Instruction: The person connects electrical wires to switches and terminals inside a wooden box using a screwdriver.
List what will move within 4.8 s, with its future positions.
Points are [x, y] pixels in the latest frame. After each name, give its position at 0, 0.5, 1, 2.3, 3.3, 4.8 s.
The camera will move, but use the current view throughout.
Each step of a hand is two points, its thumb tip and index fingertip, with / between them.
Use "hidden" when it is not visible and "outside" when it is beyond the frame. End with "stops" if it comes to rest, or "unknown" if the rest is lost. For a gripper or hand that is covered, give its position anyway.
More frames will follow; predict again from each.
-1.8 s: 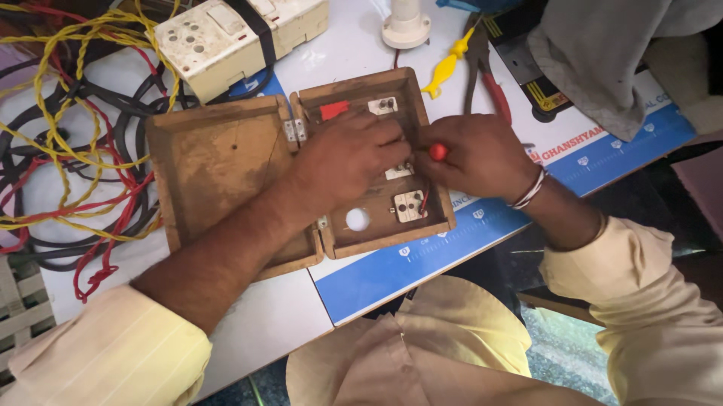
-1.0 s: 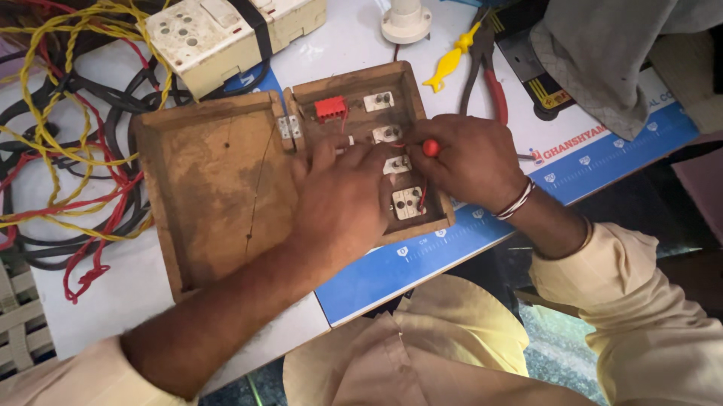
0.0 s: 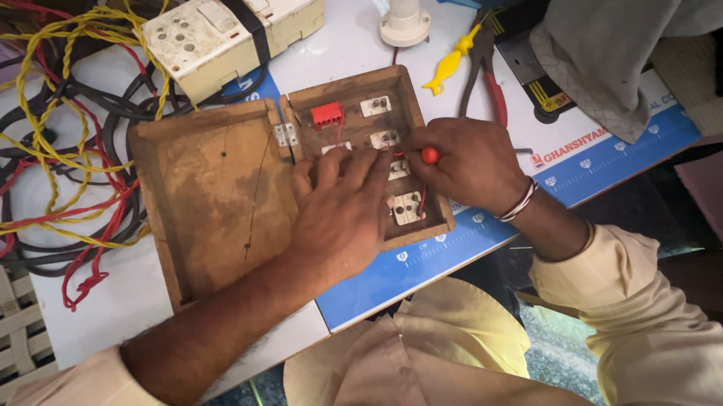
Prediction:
red-handled screwdriver: [429, 156] [429, 156] [430, 157] [421, 148] [420, 143] [447, 120]
short red wire: [424, 186] [422, 185] [423, 185] [420, 182] [421, 180] [420, 159]
left hand: [386, 203]/[384, 152] [388, 205]/[383, 151] [393, 204]/[382, 149] [393, 205]/[379, 152] [393, 207]/[380, 156] [231, 158]/[218, 107]
right hand: [412, 161]/[407, 149] [411, 160]/[403, 146] [411, 160]/[405, 146] [400, 157]/[401, 144] [401, 154]/[404, 145] [422, 138]/[435, 121]

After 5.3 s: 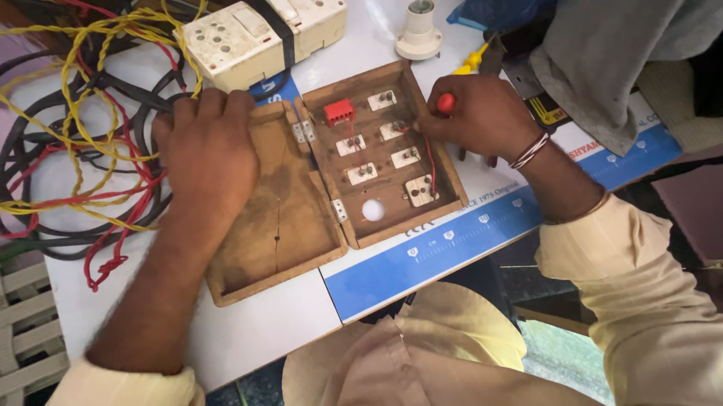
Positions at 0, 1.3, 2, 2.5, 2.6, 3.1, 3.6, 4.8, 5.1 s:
red-handled screwdriver: [445, 105] [484, 99] [473, 95] [478, 91] [471, 94] [451, 80] [455, 76] [411, 65] [405, 67]
left hand: [234, 123]/[239, 111] [241, 124]/[240, 110] [363, 156]/[379, 115] [367, 157]/[392, 115] [360, 158]/[396, 124] [362, 161]/[394, 136] [363, 162]/[392, 136] [359, 168]/[389, 137] [357, 165]/[384, 135]
right hand: [420, 125]/[440, 114] [472, 103]/[487, 83] [459, 117]/[456, 92] [459, 113]/[497, 36] [457, 120]/[489, 33] [442, 102]/[477, 20] [442, 91]/[492, 2] [403, 88]/outside [402, 90]/[413, 15]

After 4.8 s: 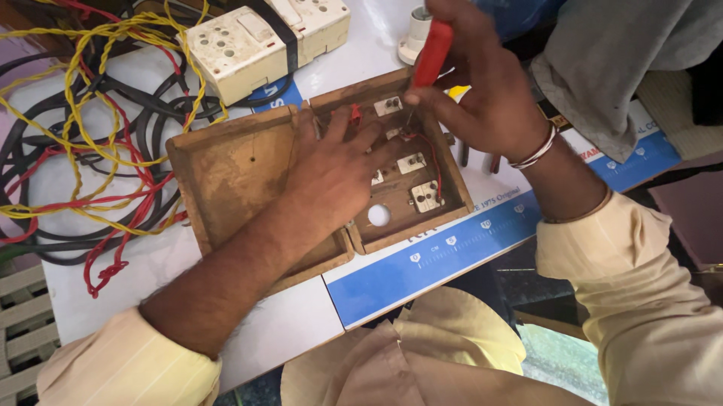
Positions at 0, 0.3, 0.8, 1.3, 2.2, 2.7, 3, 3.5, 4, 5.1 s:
red-handled screwdriver: [425, 72] [418, 74] [428, 67] [429, 67] [428, 67] [422, 73] [427, 73] [428, 66] [436, 59] [425, 71]
left hand: [366, 173]/[396, 142] [364, 170]/[391, 140] [365, 172]/[391, 141] [365, 173]/[390, 142] [366, 171]/[389, 141] [367, 172]/[391, 141] [367, 172]/[390, 144] [366, 172]/[392, 142] [358, 152]/[357, 94] [328, 120]/[317, 81]
right hand: [415, 95]/[443, 7] [414, 96]/[429, 24] [422, 88]/[447, 13] [416, 91]/[445, 16] [421, 91]/[445, 13] [415, 94]/[430, 27] [416, 99]/[439, 26] [420, 90]/[446, 15] [424, 83]/outside [409, 124]/[404, 104]

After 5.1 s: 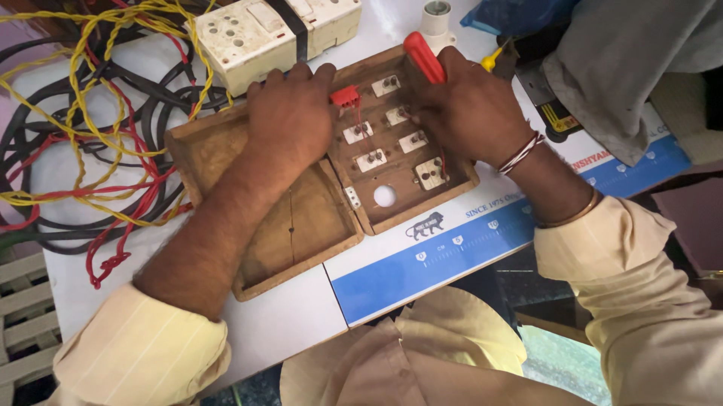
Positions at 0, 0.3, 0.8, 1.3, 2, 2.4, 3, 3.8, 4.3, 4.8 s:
red-handled screwdriver: [430, 65] [433, 60] [439, 55] [492, 29] [455, 69] [447, 88] [474, 43] [456, 31] [455, 33] [445, 45]
short red wire: [437, 141] [437, 141] [440, 140] [439, 126] stops
left hand: [335, 113]/[325, 74] [334, 112]/[325, 74] [362, 97]/[364, 66] [379, 133]/[393, 112] [380, 134]/[388, 120] [377, 130]/[387, 117] [375, 132]/[386, 112] [372, 125]/[391, 103] [371, 127]/[391, 100] [375, 131]/[388, 105]
right hand: [413, 117]/[409, 98] [417, 116]/[414, 99] [422, 109]/[408, 91] [475, 54]/outside [445, 88]/[488, 25] [437, 97]/[472, 55] [460, 64]/outside [455, 43]/outside [456, 43]/outside [444, 64]/outside

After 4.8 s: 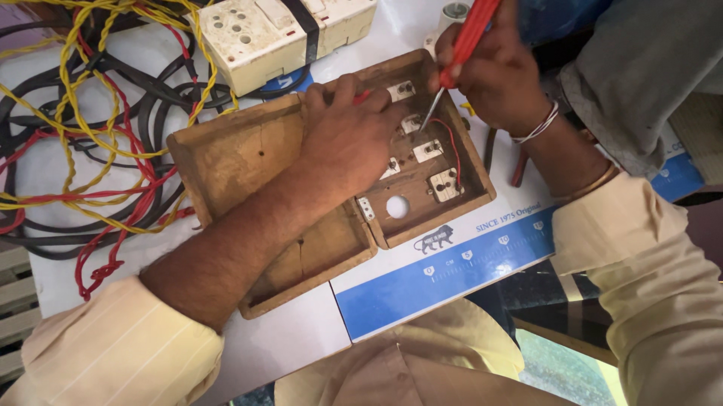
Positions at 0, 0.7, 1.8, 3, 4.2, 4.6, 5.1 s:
red-handled screwdriver: [460, 52] [454, 52] [528, 44] [484, 48] [479, 56] [476, 58] [467, 55]
left hand: [385, 136]/[399, 111] [380, 138]/[405, 107] [380, 142]/[405, 110] [382, 157]/[407, 129] [382, 159]/[408, 127] [383, 152]/[408, 110] [380, 156]/[404, 116]
right hand: [458, 71]/outside [434, 91]/[430, 75] [550, 15]/[549, 4] [468, 67]/outside [455, 76]/[518, 2] [456, 78]/[515, 6] [469, 66]/outside

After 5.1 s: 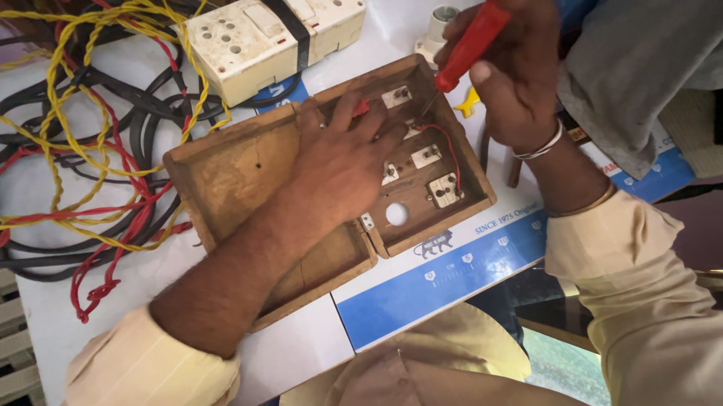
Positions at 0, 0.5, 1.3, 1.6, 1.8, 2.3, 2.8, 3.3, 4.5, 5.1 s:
red-handled screwdriver: [461, 61] [455, 56] [459, 58] [460, 57] [465, 56] [455, 57] [463, 55] [494, 51] [525, 61] [463, 69]
left hand: [375, 163]/[398, 121] [374, 163]/[397, 124] [375, 162]/[399, 124] [375, 163]/[399, 125] [372, 162]/[397, 126] [373, 164]/[396, 124] [370, 163]/[396, 123] [374, 163]/[397, 123] [374, 162]/[399, 123] [247, 155]/[235, 89]
right hand: [462, 71]/[500, 5] [458, 70]/[489, 14] [437, 75]/outside [454, 66]/[507, 10] [450, 72]/[510, 16] [446, 70]/[499, 18] [440, 82]/[512, 9] [507, 16]/outside [548, 42]/outside [449, 85]/[455, 56]

